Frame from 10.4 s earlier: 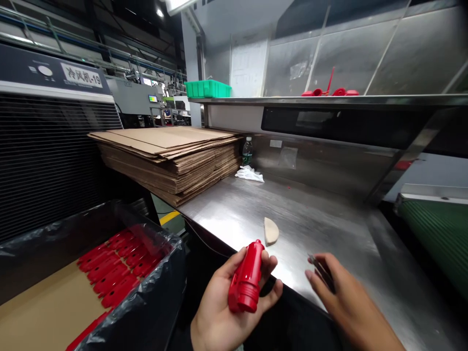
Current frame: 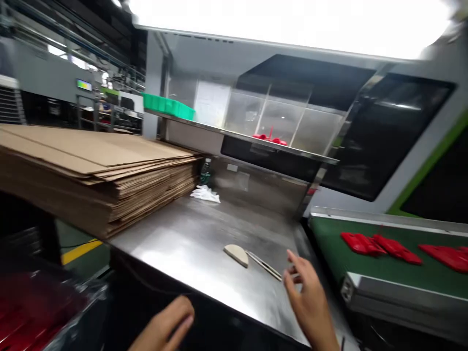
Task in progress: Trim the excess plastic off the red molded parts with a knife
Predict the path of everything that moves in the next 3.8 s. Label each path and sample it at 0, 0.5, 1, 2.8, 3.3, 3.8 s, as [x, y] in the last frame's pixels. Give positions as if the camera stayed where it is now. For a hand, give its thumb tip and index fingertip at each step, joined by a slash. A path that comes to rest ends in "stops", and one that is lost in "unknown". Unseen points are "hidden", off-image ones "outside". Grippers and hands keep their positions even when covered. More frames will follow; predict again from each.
red molded plastic part: [362, 244] [362, 244] [261, 267] [236, 302] [222, 286] [224, 288]
red molded plastic part: [399, 251] [353, 258] [301, 265] [275, 324] [270, 326] [265, 329]
red plastic sprue: hidden hidden [279, 268] [269, 309] [250, 280] [245, 299]
right hand: [286, 270]/[286, 251] [372, 228]/[385, 233] [292, 259]/[289, 267] [284, 321]/[275, 304] unknown

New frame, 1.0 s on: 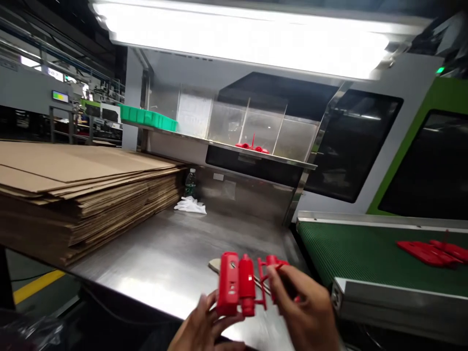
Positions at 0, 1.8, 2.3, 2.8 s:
red molded plastic part: [236, 285] [210, 330] [195, 312] [199, 313]
red molded plastic part: [281, 277] [262, 347] [257, 350] outside
red plastic sprue: [261, 282] [253, 332] [232, 299] [227, 322]
right hand: [274, 270]/[273, 279] [270, 343]/[262, 324] unknown

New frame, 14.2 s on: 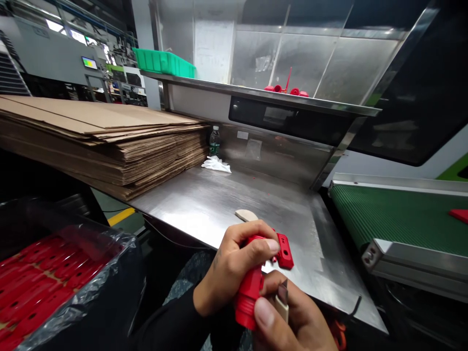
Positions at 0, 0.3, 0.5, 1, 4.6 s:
red molded plastic part: [251, 283] [228, 271] [209, 266] [210, 263] [228, 254]
slim trimming knife: hidden [255, 274] [248, 272] [284, 222] [296, 230]
left hand: [283, 241]/[290, 253] [230, 238]/[245, 241] [208, 242]/[218, 234] [202, 230]/[229, 233] [213, 229]/[237, 231]

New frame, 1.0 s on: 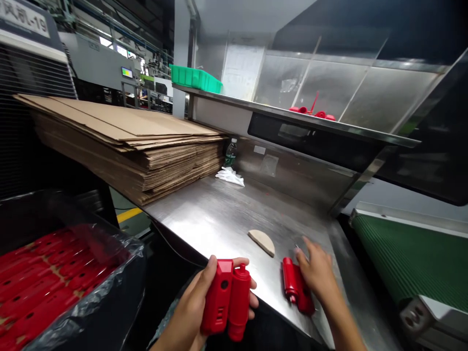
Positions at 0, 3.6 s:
red molded plastic part: [227, 299] [245, 289]
slim trimming knife: [301, 251] [326, 271]
left hand: [220, 258]/[247, 262] [230, 256]/[255, 261]

